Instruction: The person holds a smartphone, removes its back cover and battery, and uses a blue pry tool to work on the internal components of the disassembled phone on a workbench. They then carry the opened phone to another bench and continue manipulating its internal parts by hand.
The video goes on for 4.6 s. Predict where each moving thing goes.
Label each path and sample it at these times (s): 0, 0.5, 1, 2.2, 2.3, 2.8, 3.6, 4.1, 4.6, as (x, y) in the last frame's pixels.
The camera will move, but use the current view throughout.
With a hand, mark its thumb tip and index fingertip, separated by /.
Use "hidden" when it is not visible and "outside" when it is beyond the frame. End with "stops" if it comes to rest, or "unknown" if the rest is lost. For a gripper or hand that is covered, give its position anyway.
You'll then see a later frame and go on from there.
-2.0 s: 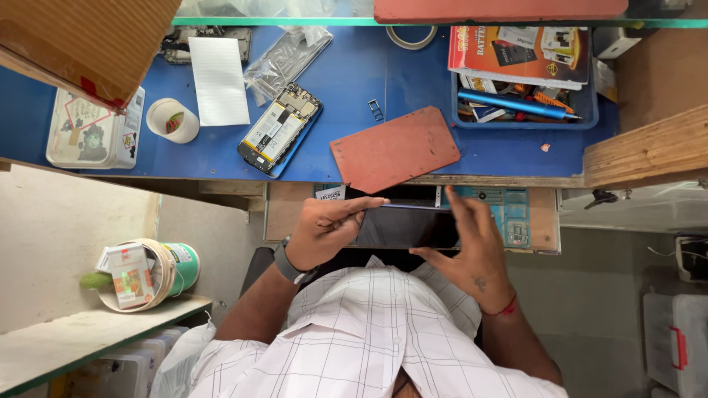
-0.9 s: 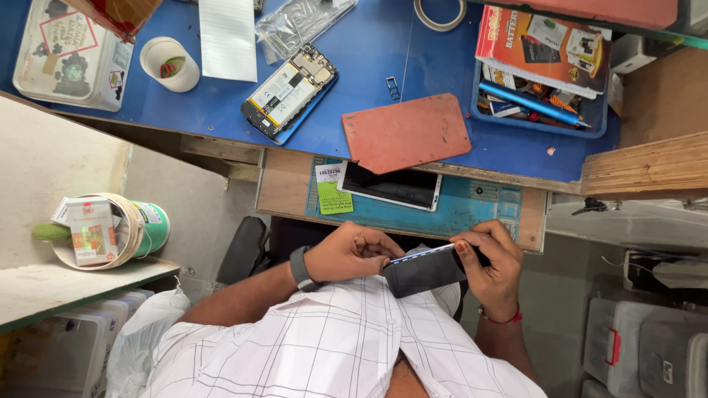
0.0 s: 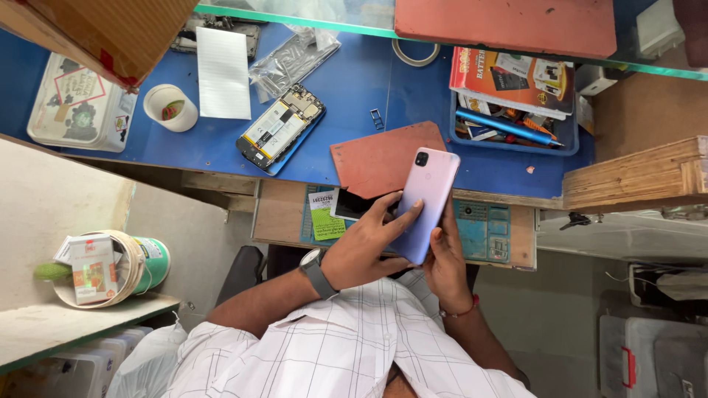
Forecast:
smartphone body: (425, 205) (405, 226) (392, 183) (402, 193) (399, 195) (383, 184) (386, 188) (402, 198) (414, 203)
lilac phone back cover: (425, 205) (405, 226) (392, 181) (406, 192) (402, 192) hidden hidden hidden (414, 203)
left hand: (413, 270)/(423, 201) (403, 255)/(393, 165) (404, 199)/(351, 133) (430, 222)/(374, 151) (428, 224)/(370, 154) (415, 211)/(355, 141) (421, 213)/(360, 140) (436, 221)/(377, 143) (434, 245)/(376, 152)
right hand: (441, 229)/(441, 191) (438, 221)/(409, 222) (420, 236)/(432, 222) (407, 175)/(396, 145) (397, 174)/(382, 145) (383, 161)/(371, 136) (379, 157)/(383, 148) (391, 156)/(401, 154) (472, 180)/(459, 182)

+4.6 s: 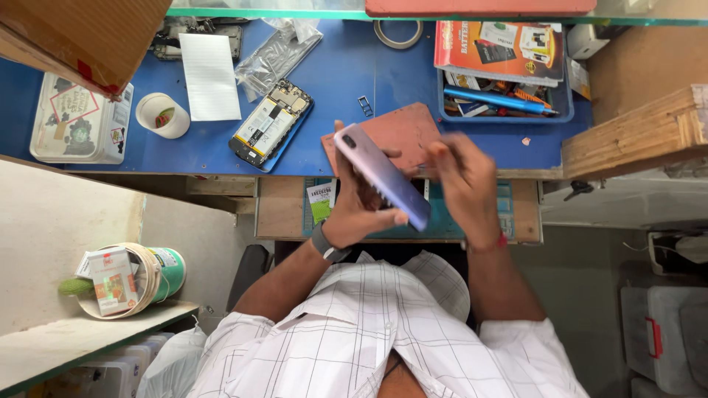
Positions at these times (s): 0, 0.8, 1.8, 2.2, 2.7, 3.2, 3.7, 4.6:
smartphone body: (382, 177) (425, 174) (426, 149) (428, 157) (451, 167) (465, 174) (461, 174) (448, 172)
lilac phone back cover: (382, 177) (425, 174) (427, 140) (432, 150) (455, 159) (464, 170) (457, 165) (457, 156)
left hand: (404, 217)/(339, 129) (439, 240)/(438, 174) (428, 129)/(446, 98) (445, 132)/(467, 105) (490, 135)/(498, 120) (505, 156)/(503, 114) (481, 177)/(480, 130) (463, 174)/(457, 127)
right hand: (438, 147)/(429, 151) (451, 190)/(421, 173) (401, 176)/(439, 126) (398, 188)/(442, 136) (414, 195)/(459, 143) (433, 196)/(478, 147) (441, 196)/(473, 148) (435, 194)/(466, 150)

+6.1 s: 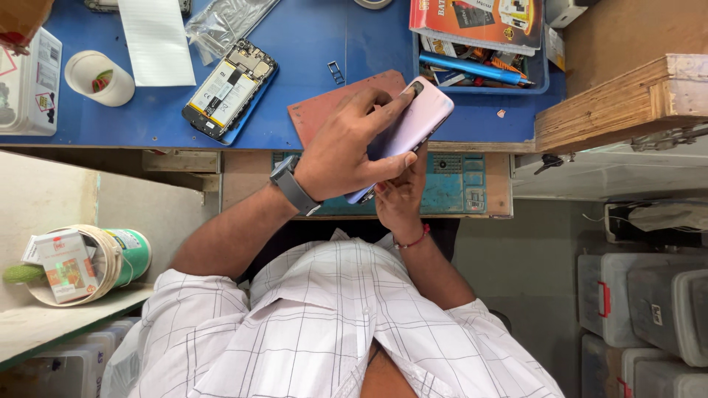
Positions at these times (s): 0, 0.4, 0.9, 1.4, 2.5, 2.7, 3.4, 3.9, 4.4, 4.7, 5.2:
smartphone body: (398, 149) (394, 156) (403, 134) (397, 135) (391, 147) (344, 139) (304, 140) (344, 120) (355, 114) (359, 121) (359, 121)
lilac phone back cover: (400, 135) (385, 130) (339, 99) (347, 107) (366, 137) (344, 137) (304, 139) (342, 118) (353, 112) (361, 112) (358, 116)
red rubber mat: (332, 108) (332, 108) (332, 108) (332, 108) (332, 108) (332, 108) (350, 116) (348, 108) stops
blue pen-shaped screwdriver tool: (472, 67) (472, 67) (472, 67) (472, 67) (472, 67) (472, 67) (472, 67) (472, 67) (472, 67) (472, 67) (457, 57)
left hand: (404, 160)/(409, 90) (394, 140)/(387, 90) (322, 79)/(360, 87) (334, 96)/(364, 97) (360, 131)/(358, 103) (334, 135)/(327, 108) (289, 143)/(283, 123) (328, 146)/(332, 116) (324, 164)/(331, 138) (331, 146)/(322, 114) (338, 143)/(331, 100)
right hand: (380, 183)/(414, 129) (381, 178)/(408, 123) (418, 158)/(404, 121) (410, 158)/(402, 121) (407, 152)/(383, 122) (391, 133)/(370, 113) (364, 142)/(378, 91) (371, 149)/(359, 103) (383, 137)/(372, 99) (408, 88)/(410, 71) (470, 71)/(468, 59)

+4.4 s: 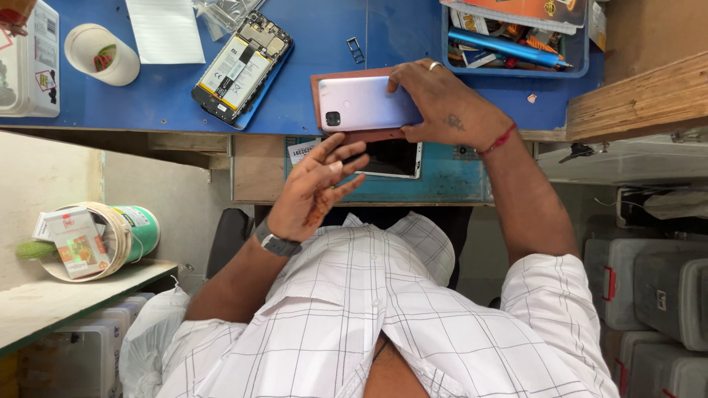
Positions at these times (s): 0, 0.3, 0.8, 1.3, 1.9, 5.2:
lilac phone back cover: (371, 103) (381, 104) (375, 107) (371, 88) (365, 81) hidden
blue pen-shaped screwdriver tool: (506, 48) (506, 48) (487, 41) (491, 102) (383, 77) (321, 106)
left hand: (335, 164)/(342, 132) (343, 144)/(334, 106) (351, 138)/(344, 87) (342, 120)/(334, 77) (329, 110)/(322, 80) unknown
right hand: (403, 133)/(392, 87) (436, 75)/(441, 55) (512, 56)/(512, 41) (482, 108)/(582, 85) (412, 102)/(480, 73) (336, 118)/(344, 111)

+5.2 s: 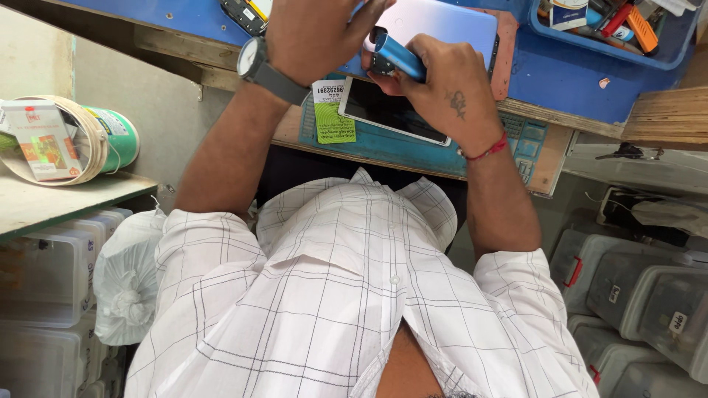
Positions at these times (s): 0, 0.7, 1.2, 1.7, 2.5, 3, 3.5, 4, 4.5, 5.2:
smartphone body: (426, 55) (426, 55) (426, 55) (426, 55) (426, 55) (426, 55) (422, 67) (429, 67) (434, 61) (427, 73)
lilac phone back cover: hidden (436, 44) (435, 53) (435, 53) (429, 46) (423, 18) outside stops
red rubber mat: (500, 55) (500, 55) (500, 55) (500, 55) (500, 55) (500, 55) (500, 55) (465, 75) (451, 65) (435, 73)
blue pen-shaped screwdriver tool: (398, 54) (463, 52) (517, 50) (538, 71) (591, 38) (583, 55) (583, 55) (583, 55) (573, 44) (636, 85)

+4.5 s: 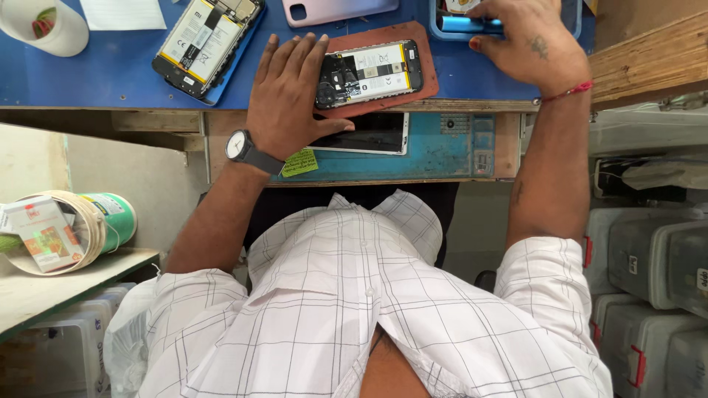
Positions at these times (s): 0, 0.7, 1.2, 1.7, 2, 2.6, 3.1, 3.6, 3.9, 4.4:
blue pen-shaped screwdriver tool: (487, 24) (543, 43) (509, 48) (430, 10) (389, 0) outside (310, 18) (343, 21) (362, 23) (366, 38)
left hand: (349, 128)/(322, 37) (340, 120)/(318, 49) (345, 119)/(316, 44) (346, 131)/(332, 77) (346, 125)/(330, 74) (339, 122)/(327, 71) (348, 132)/(329, 73) (325, 69)/(316, 50) (338, 31)/(326, 32) unknown
right hand: (473, 42)/(477, 14) (532, 56)/(614, 15) (490, 60)/(585, 29) (442, 15)/outside (400, 5)/outside outside outside unknown

